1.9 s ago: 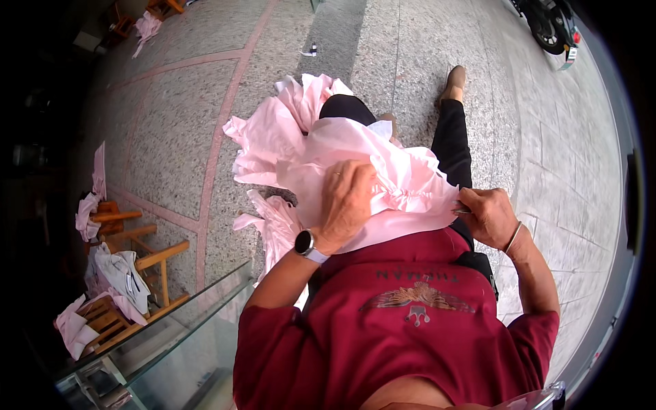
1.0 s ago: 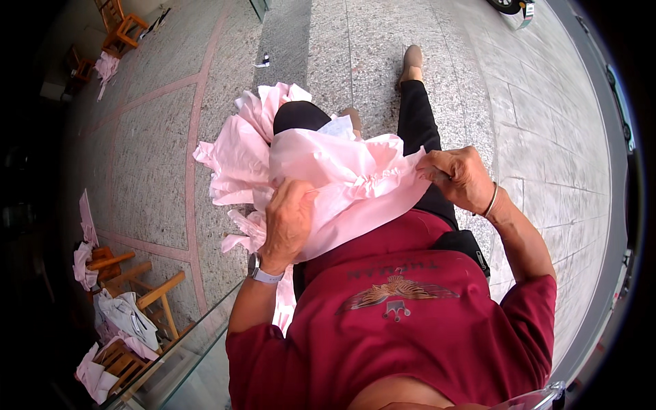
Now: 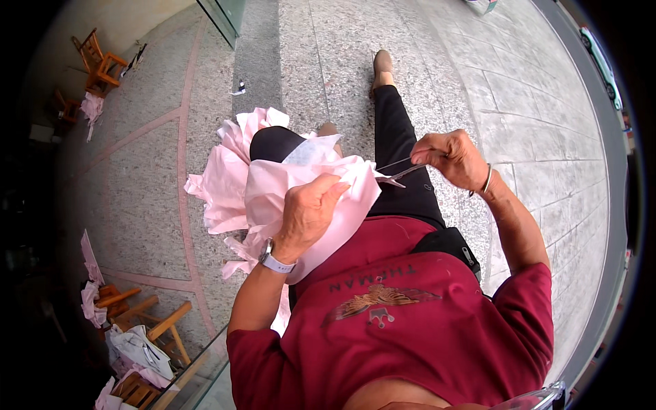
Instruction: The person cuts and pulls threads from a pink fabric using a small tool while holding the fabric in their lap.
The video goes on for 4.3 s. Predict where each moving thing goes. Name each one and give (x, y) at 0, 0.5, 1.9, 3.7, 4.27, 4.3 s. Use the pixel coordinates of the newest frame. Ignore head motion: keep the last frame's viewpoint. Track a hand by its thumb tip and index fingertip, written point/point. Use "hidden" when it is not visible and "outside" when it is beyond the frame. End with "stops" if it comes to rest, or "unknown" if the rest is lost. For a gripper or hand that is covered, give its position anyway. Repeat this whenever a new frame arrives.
pink fabric: (297, 195) (290, 196) (298, 197) (276, 207) (283, 205) (283, 205)
small metal thread snips: (435, 154) hidden (416, 167) (285, 186) (349, 206) (350, 204)
long pale thread strand: (400, 167) (428, 160) (388, 201) hidden hidden hidden
left hand: (345, 183)/(340, 185) (334, 181)/(331, 180) (372, 213)/(370, 202) (262, 199)/(259, 189) (260, 211)/(254, 200) (259, 212)/(251, 200)
right hand: (419, 159)/(417, 155) (485, 143)/(485, 144) (400, 178)/(394, 177) (284, 198)/(280, 194) (341, 218)/(334, 215) (344, 217)/(336, 213)

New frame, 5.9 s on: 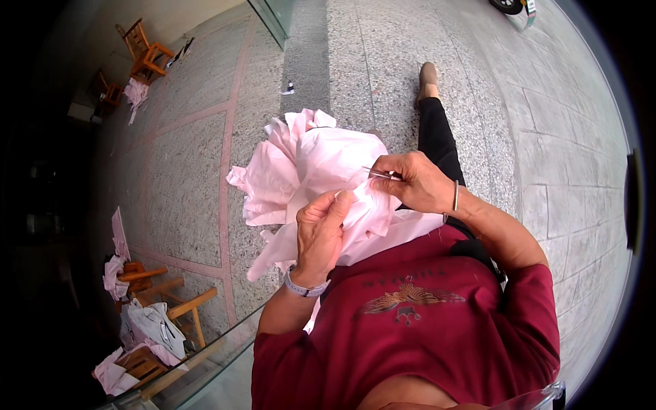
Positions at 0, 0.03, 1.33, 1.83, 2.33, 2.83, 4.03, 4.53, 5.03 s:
small metal thread snips: (384, 174) (391, 172) (383, 213) (384, 213) (383, 205) (379, 214) stops
left hand: (342, 195)/(355, 191) (346, 195)/(360, 190) (349, 200)/(373, 192) (350, 200)/(374, 194) (350, 198)/(374, 194) (345, 198)/(375, 194) (361, 217)/(377, 213) (361, 218)/(376, 209) (360, 219)/(374, 209)
right hand: (375, 182)/(373, 177) (380, 175)/(377, 169) (381, 223)/(376, 230) (382, 223)/(377, 230) (378, 214)/(377, 229) (380, 227)/(377, 232) stops

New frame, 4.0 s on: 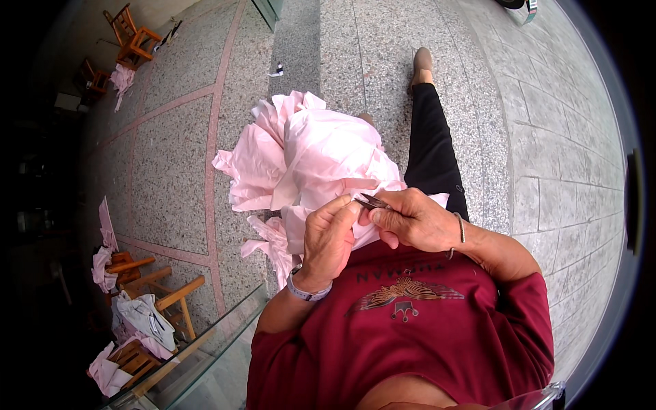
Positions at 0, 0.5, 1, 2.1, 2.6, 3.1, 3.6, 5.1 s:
small metal thread snips: (373, 203) (375, 203) (375, 202) (368, 203) (387, 203) (373, 205) stops
right hand: (373, 213)/(367, 225) (375, 214)/(368, 225) (375, 213)/(368, 224) (372, 198)/(375, 226) (388, 186)/(389, 226) (379, 190)/(382, 229) (379, 190)/(381, 229) (377, 192)/(384, 236)

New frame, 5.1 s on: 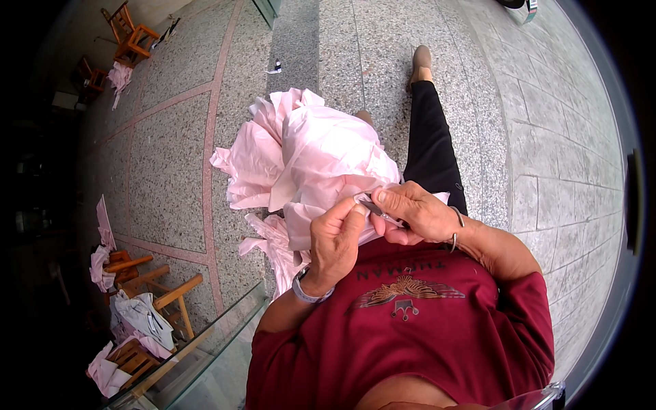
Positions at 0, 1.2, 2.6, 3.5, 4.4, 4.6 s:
pink fabric: (323, 172) (323, 174) (323, 175) (326, 178) (318, 186) (321, 183)
small metal thread snips: (373, 207) (368, 204) hidden (394, 175) (382, 143) (382, 147)
left hand: (363, 209)/(376, 210) (352, 210)/(366, 207) (365, 209)/(368, 226) (309, 192)/(320, 189) (217, 201)/(225, 199) (246, 202)/(250, 201)
right hand: (377, 190)/(384, 235) (374, 196)/(384, 228) (388, 178)/(391, 210) (374, 201)/(366, 174) (373, 160)/(374, 161) (374, 161)/(376, 163)

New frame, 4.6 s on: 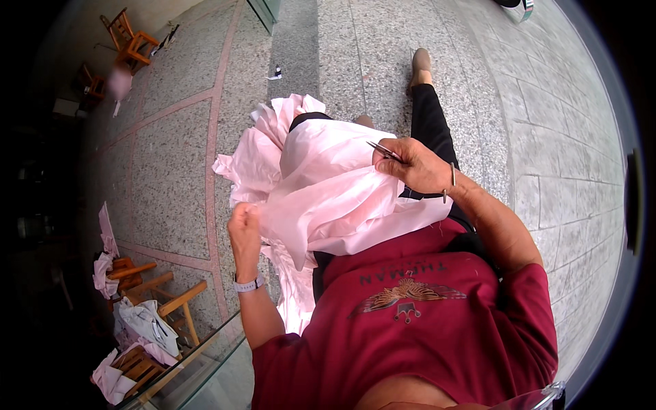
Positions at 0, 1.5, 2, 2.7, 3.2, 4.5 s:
pink fabric: (326, 190) (328, 179) (332, 176) (332, 177) (327, 175) (319, 180)
small metal thread snips: (386, 153) (375, 207) (369, 207) (380, 273) (363, 194) (383, 138)
left hand: (252, 209)/(255, 208) (344, 207)/(355, 203) (357, 217)/(362, 212) (353, 217)/(349, 216) (350, 213)/(344, 205) (336, 210)/(333, 208)
right hand: (378, 167)/(380, 169) (373, 216)/(366, 224) (372, 216)/(374, 234) (384, 280)/(395, 278) (352, 216)/(358, 211) (367, 153)/(369, 163)

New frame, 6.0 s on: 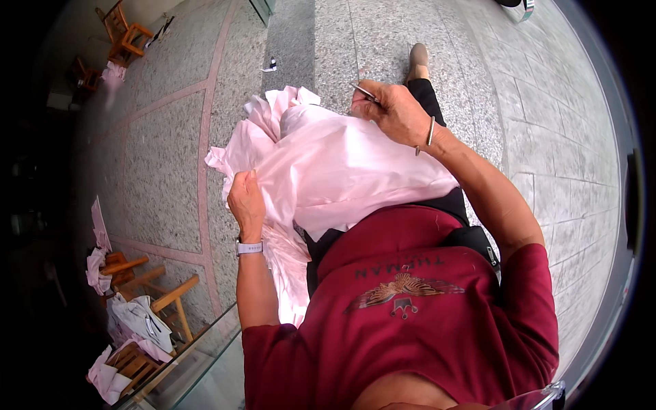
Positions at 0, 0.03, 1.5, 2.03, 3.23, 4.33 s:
pink fabric: (333, 172) (333, 174) (358, 180) (346, 174) (327, 157) (350, 164)
small metal thread snips: (367, 94) (373, 95) (471, 168) hidden (434, 145) (434, 164)
left hand: (254, 174)/(252, 173) (253, 179)/(251, 176) (387, 176)/(388, 150) (333, 152)/(337, 152) (400, 184)/(389, 159) (397, 180)/(390, 173)
right hand: (360, 110)/(363, 110) (367, 112)/(369, 112) (462, 156)/(454, 163) (442, 162)/(430, 164) (402, 168)/(397, 150) (416, 180)/(412, 173)

